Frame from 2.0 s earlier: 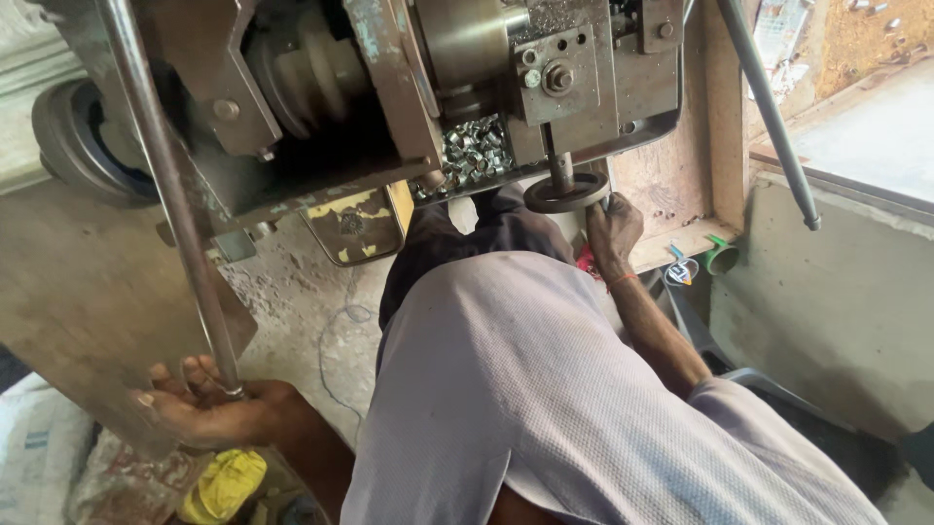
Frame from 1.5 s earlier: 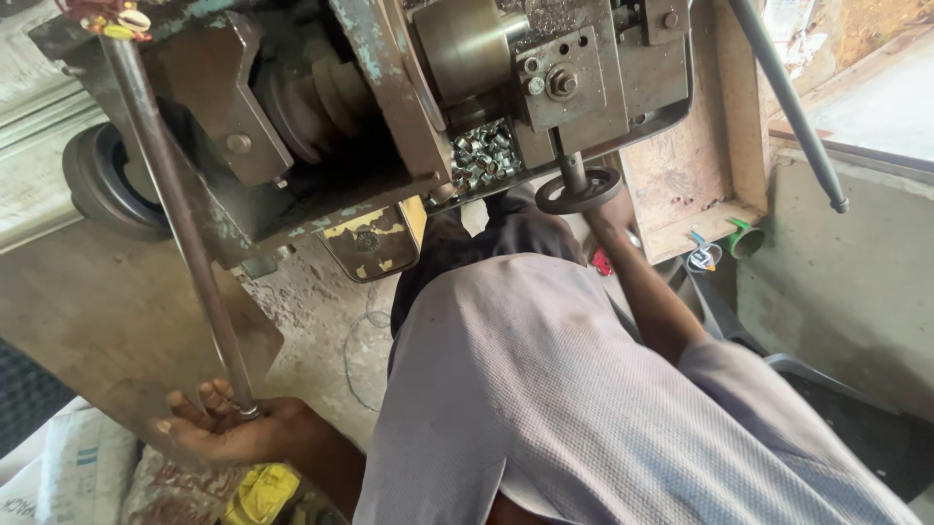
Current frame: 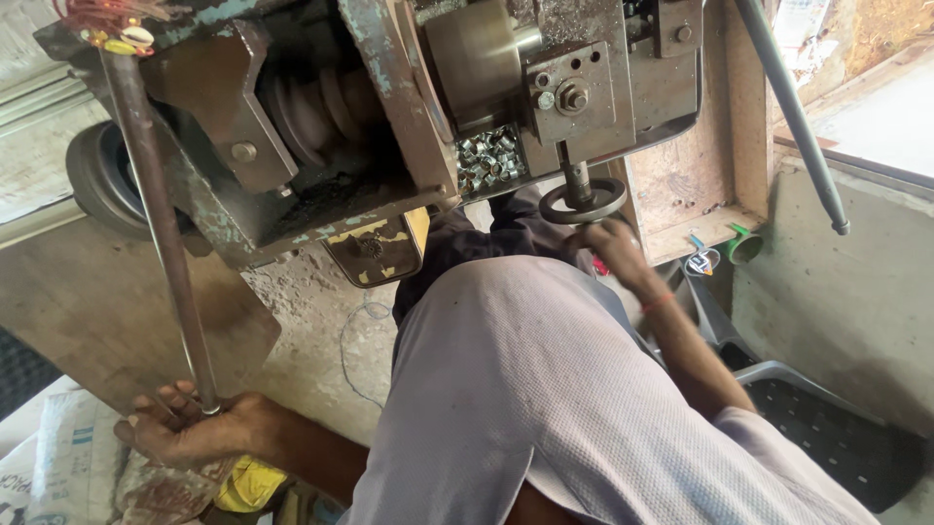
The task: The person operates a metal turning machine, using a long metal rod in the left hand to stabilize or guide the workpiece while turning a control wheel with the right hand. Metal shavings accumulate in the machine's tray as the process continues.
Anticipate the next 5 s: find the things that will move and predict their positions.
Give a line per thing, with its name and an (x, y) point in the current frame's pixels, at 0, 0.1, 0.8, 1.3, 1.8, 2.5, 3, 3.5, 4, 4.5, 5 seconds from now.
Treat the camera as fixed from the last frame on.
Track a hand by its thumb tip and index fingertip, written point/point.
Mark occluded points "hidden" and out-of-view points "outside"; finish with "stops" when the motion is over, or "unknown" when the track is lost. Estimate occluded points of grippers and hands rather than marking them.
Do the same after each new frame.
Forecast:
long steel lever rod: (161, 222) (161, 223) (158, 217) (156, 217) (158, 215) (165, 218) (159, 216) (175, 219) stops
left hand: (139, 422)/(113, 426) (140, 422)/(113, 426) (143, 420)/(113, 424) (139, 418)/(113, 425) (142, 419)/(113, 425) (141, 419)/(115, 419) (139, 420)/(116, 411) (158, 422)/(143, 399) (152, 427)/(152, 403) (136, 426)/(115, 420) (142, 423)/(117, 419)
right hand: (584, 233)/(572, 239) (610, 219)/(599, 223) (569, 224)/(564, 228) (632, 204)/(584, 218) (653, 196)/(603, 221) (565, 218)/(561, 223) (562, 232)/(556, 230) (577, 204)/(577, 179) (550, 214)/(546, 206) (579, 207)/(580, 201) (632, 197)/(594, 218)

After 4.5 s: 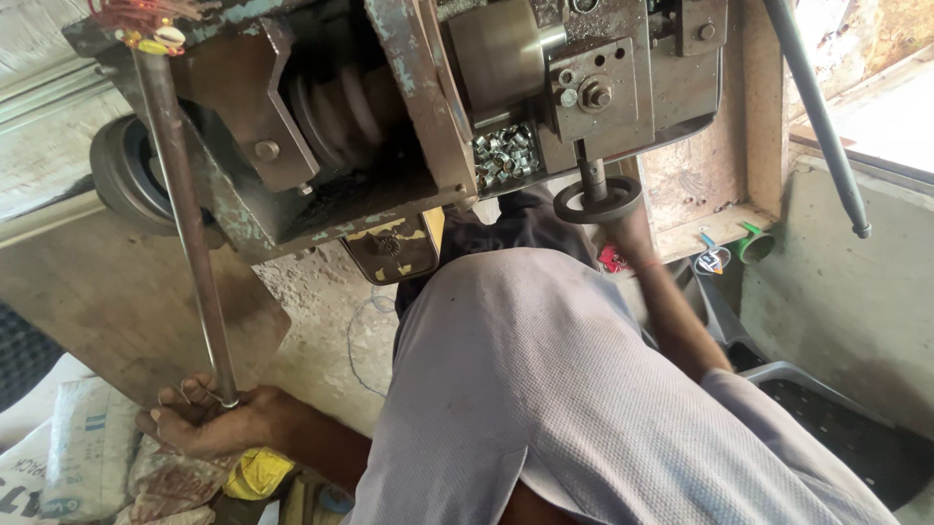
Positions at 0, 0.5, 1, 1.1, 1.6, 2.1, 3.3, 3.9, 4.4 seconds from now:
left hand: (155, 419)/(135, 412) (161, 416)/(137, 411) (160, 415)/(135, 411) (160, 416)/(137, 410) (164, 418)/(146, 410) (183, 419)/(171, 394) (154, 417)/(131, 410) (152, 418)/(130, 410) (157, 422)/(145, 403)
right hand: (592, 208)/(593, 201) (646, 198)/(606, 219) (664, 188)/(629, 228) (656, 194)/(625, 231) (621, 198)/(615, 200) (595, 202)/(597, 187) (653, 190)/(613, 225) (559, 217)/(557, 217) (566, 224)/(563, 219)

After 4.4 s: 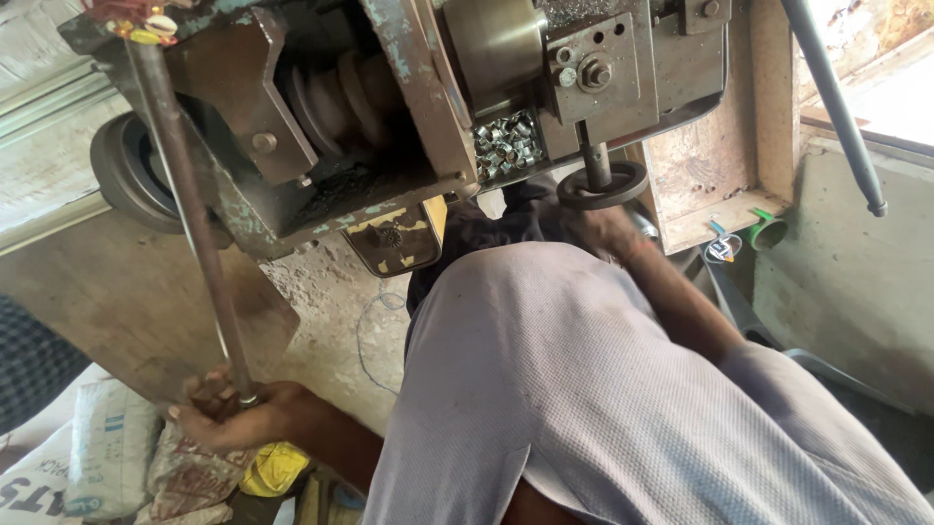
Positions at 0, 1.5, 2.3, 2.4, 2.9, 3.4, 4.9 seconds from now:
left hand: (181, 418)/(168, 399) (174, 419)/(175, 402) (188, 406)/(178, 400) (211, 398)/(181, 401) (174, 421)/(169, 403) (178, 418)/(177, 401) (221, 393)/(187, 402)
right hand: (579, 212)/(576, 207) (678, 169)/(639, 211) (584, 221)/(578, 217) (582, 205)/(584, 203) (609, 204)/(601, 192) (640, 185)/(615, 206) (595, 192)/(590, 180)

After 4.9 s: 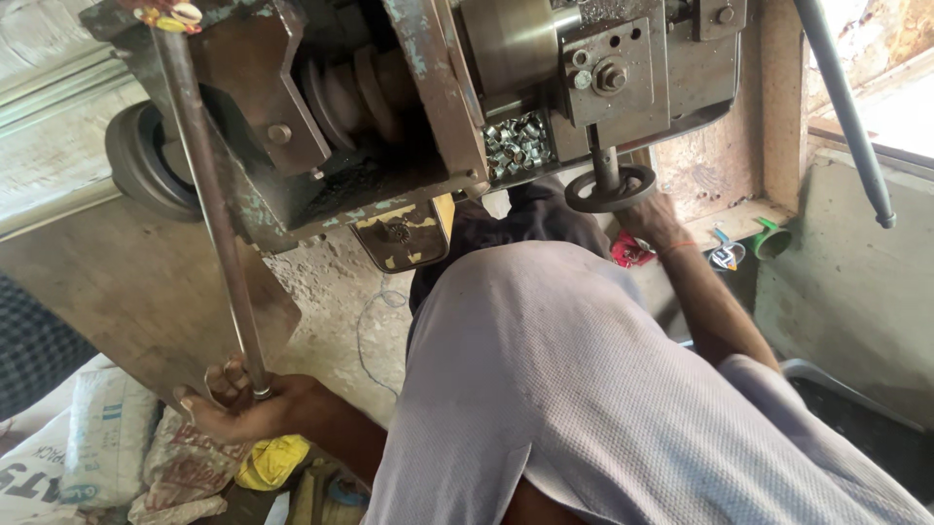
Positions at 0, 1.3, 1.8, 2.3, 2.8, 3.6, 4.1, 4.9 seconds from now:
left hand: (222, 385)/(187, 393) (180, 407)/(162, 395) (182, 410)/(174, 392) (195, 402)/(191, 390) (180, 411)/(175, 395) (180, 409)/(178, 391) (184, 410)/(171, 388) (180, 416)/(188, 392)
right hand: (599, 199)/(594, 186) (680, 178)/(639, 216) (580, 208)/(583, 211) (593, 215)/(591, 210) (612, 213)/(608, 198) (683, 179)/(640, 211) (595, 206)/(592, 211) (596, 205)/(593, 195)

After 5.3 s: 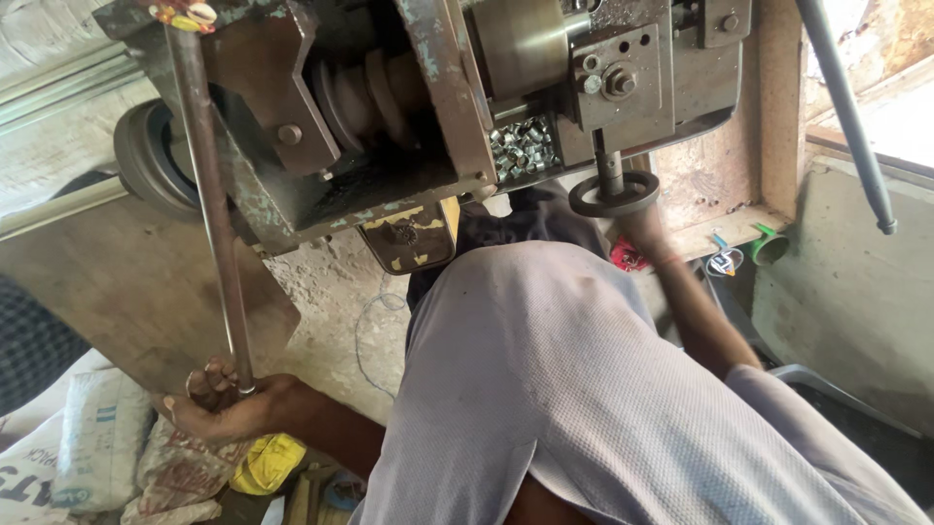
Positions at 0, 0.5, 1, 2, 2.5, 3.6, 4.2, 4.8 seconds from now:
left hand: (174, 411)/(186, 387) (179, 409)/(179, 389) (185, 409)/(169, 388) (181, 414)/(161, 396) (177, 410)/(158, 395) (183, 411)/(165, 388) (177, 417)/(196, 390) (180, 411)/(167, 392)
right hand: (610, 203)/(613, 196) (678, 185)/(638, 206) (632, 200)/(616, 221) (586, 221)/(586, 211) (598, 214)/(592, 225) (629, 202)/(625, 205) (596, 212)/(593, 204) (623, 202)/(608, 214)

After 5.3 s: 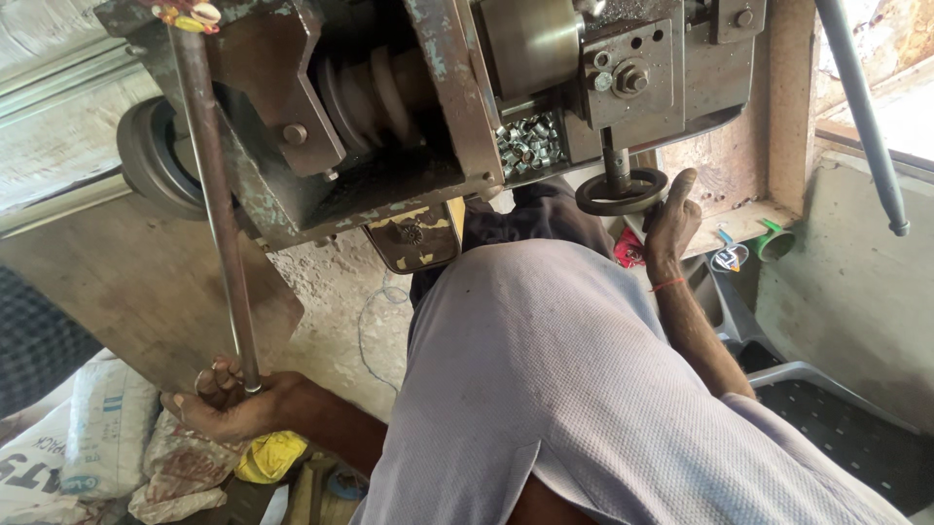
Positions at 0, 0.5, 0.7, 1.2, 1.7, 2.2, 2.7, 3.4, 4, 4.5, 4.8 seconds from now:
left hand: (180, 405)/(166, 387) (180, 408)/(178, 385) (193, 394)/(195, 390) (180, 409)/(185, 383) (186, 409)/(177, 382) (181, 407)/(168, 382) (190, 401)/(178, 384) (174, 415)/(163, 387) (181, 413)/(169, 382) stops
right hand: (694, 178)/(651, 214) (634, 193)/(628, 195) (609, 223)/(599, 218) (596, 218)/(600, 197) (623, 200)/(610, 210) (687, 176)/(650, 214) (624, 190)/(624, 190) (593, 219)/(590, 211) (657, 189)/(631, 200) (675, 189)/(644, 221) (595, 209)/(593, 198)

